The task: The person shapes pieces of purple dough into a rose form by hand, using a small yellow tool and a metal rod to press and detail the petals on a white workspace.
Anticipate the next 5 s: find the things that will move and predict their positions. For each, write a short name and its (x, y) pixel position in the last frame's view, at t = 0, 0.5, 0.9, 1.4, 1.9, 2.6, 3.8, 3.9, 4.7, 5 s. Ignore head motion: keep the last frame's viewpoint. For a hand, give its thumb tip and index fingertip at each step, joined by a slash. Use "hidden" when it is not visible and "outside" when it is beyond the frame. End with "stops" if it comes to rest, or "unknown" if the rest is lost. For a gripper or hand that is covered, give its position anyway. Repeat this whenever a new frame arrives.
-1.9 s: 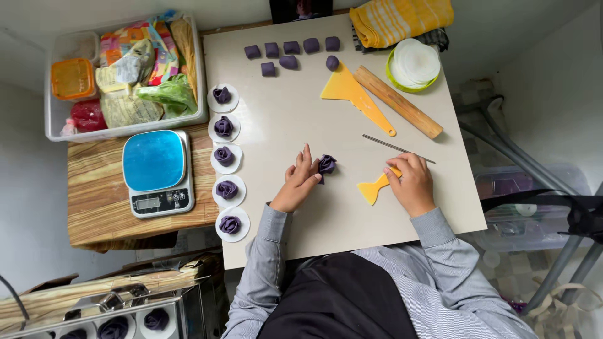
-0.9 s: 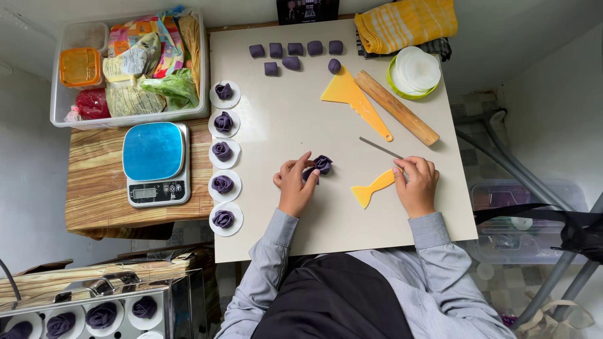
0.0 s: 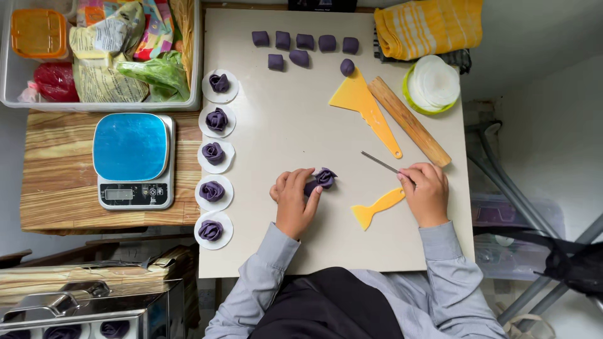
thin metal rod: (395, 169) (373, 112) (375, 124) (351, 129) (354, 129) (349, 133) (356, 135) (356, 134) (375, 133) (382, 137)
purple dough rose: (323, 179) (323, 170) stops
left hand: (319, 187)/(314, 171) (319, 179)/(308, 156) (320, 176)/(309, 154) (317, 171)/(306, 148) (316, 169)/(303, 146) (312, 168)/(300, 145) (315, 170)/(301, 144) (315, 169)/(301, 144) (315, 174)/(298, 147) (312, 175)/(296, 148)
right hand: (399, 175)/(402, 174) (367, 120)/(374, 105) (368, 118)/(360, 125) (342, 118)/(337, 134) (345, 119)/(341, 134) (339, 120)/(335, 135) (343, 119)/(339, 135) (344, 118)/(340, 134) (370, 142)/(376, 134) (386, 191)/(393, 184)

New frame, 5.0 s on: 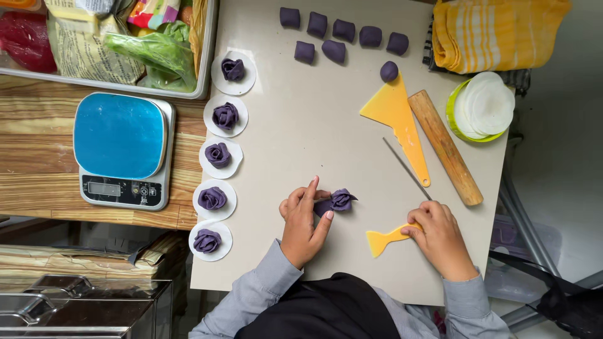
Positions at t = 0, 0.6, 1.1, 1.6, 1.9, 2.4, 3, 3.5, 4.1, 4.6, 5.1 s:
small yellow scraper: (393, 236) (390, 160) (351, 135) (340, 151) (343, 149) (413, 223) outside outside stops
thin metal rod: (411, 173) (411, 173) (411, 173) (411, 173) (411, 173) (411, 173) (411, 173) (411, 173) (421, 173) (460, 188) (402, 175)
purple dough rose: (340, 201) (341, 196) (341, 196) (341, 196) (341, 196) (341, 202) (349, 209) stops
left hand: (330, 212)/(316, 177) (314, 205)/(305, 177) (319, 199)/(304, 168) (318, 199)/(302, 169) (320, 202)/(303, 170) (336, 217)/(320, 181) (344, 223)/(330, 188) (324, 226)/(314, 211) (324, 221)/(324, 207) stops
right hand: (402, 230)/(412, 223) (410, 183)/(426, 161) (363, 145)/(362, 142) (343, 171)/(341, 171) (333, 169)/(338, 173) (417, 204)/(419, 198) (372, 248)/(383, 232) (422, 190)/(425, 191) (423, 198)/(433, 195) (431, 204)/(446, 200) (382, 189)/(394, 182)

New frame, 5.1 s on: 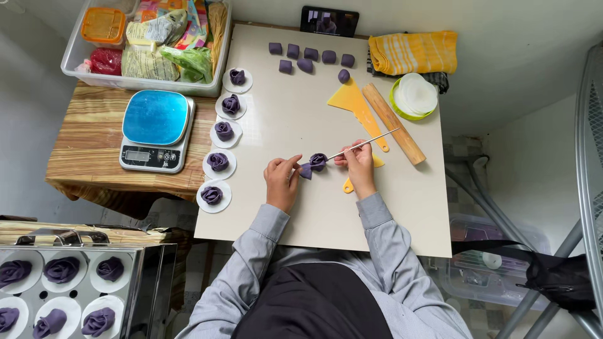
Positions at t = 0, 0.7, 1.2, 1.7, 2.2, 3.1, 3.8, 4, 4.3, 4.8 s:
thin metal rod: (363, 144) (363, 146) (360, 147) (359, 148) (383, 141) (341, 184) (325, 192) stops
left hand: (299, 169)/(300, 157) (302, 169)/(302, 159) (303, 169)/(302, 161) (302, 171)/(304, 161) (306, 174)/(304, 163) (303, 180)/(304, 176) (297, 164)/(304, 159) (297, 175)/(308, 157) (293, 184)/(304, 163) (298, 178)/(307, 155)
right hand: (347, 150)/(355, 144) (347, 151)/(355, 147) (343, 153)/(350, 149) (342, 154)/(349, 151) (376, 151)/(379, 139) (311, 181)/(313, 180) (335, 202)/(333, 199) (336, 202)/(333, 198) (331, 206)/(328, 203) (335, 199)/(327, 192)

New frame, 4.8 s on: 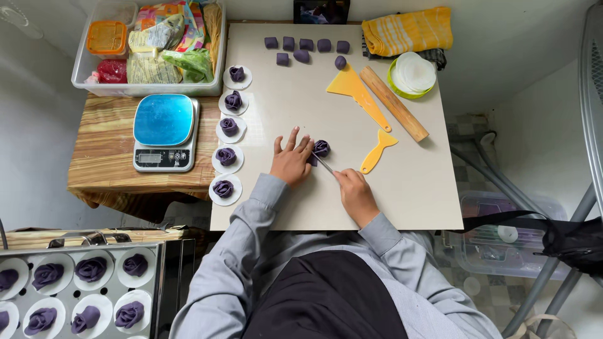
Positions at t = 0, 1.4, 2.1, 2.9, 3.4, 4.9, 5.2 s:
small yellow scraper: (377, 151) (377, 151) (377, 151) (377, 151) (377, 151) (293, 156) (290, 148)
thin metal rod: (334, 173) (324, 178) (323, 179) (328, 157) (346, 123) stops
left hand: (305, 163)/(312, 141) (295, 176)/(306, 148) (291, 176)/(303, 149) (289, 144)/(292, 130) (289, 141)/(286, 129) (282, 130)/(282, 139) (283, 135)/(286, 137)
right hand: (342, 179)/(334, 173) (327, 184)/(324, 181) (330, 183)/(324, 179) (341, 165)/(341, 163) (359, 134)/(353, 127) (303, 187)/(302, 185) (298, 174)/(298, 174)

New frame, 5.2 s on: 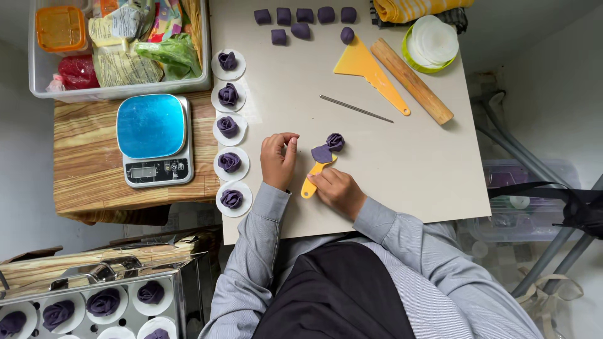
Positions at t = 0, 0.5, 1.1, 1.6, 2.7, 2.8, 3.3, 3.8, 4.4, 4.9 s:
small yellow scraper: (316, 174) (332, 171) (349, 166) (355, 160) (356, 157) (357, 158) (356, 157) (360, 163) stops
left hand: (293, 138)/(297, 139) (315, 147)/(318, 147) (316, 140)/(320, 140) (317, 144)/(321, 141) (324, 137)/(325, 134) (324, 137)/(325, 135) (325, 136)/(327, 134) (327, 127)/(324, 134) (329, 137)/(328, 135) (334, 144)/(328, 136)
right hand: (314, 180)/(314, 180) (327, 179)/(327, 175) (338, 178)/(337, 174) (344, 174)/(343, 170) (347, 172)/(345, 167) (346, 174)/(345, 169) (347, 173)/(345, 167) (355, 181)/(352, 173) (348, 172)/(346, 170) (349, 180)/(347, 174)

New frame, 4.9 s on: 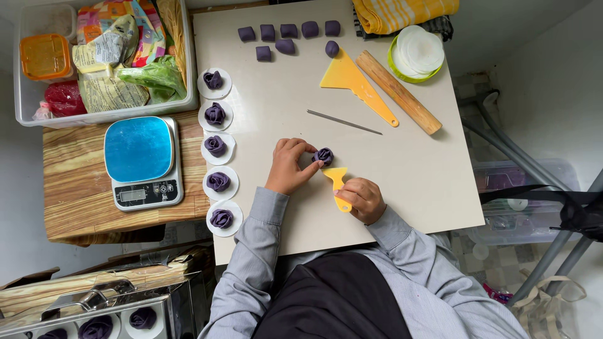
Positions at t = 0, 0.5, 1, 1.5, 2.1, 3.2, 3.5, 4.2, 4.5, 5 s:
small yellow scraper: (338, 186) (343, 184) (350, 172) (340, 169) (340, 174) (339, 180) (338, 178) (366, 157) (355, 133) (371, 161)
right hand: (337, 197)/(335, 192) (341, 193)/(338, 188) (352, 178)/(347, 175) (337, 177)/(336, 175) (334, 186)/(334, 181) (334, 194)/(333, 186) (333, 192)/(332, 185) (369, 164)/(372, 160) (346, 142)/(354, 131) (374, 142)/(366, 134)

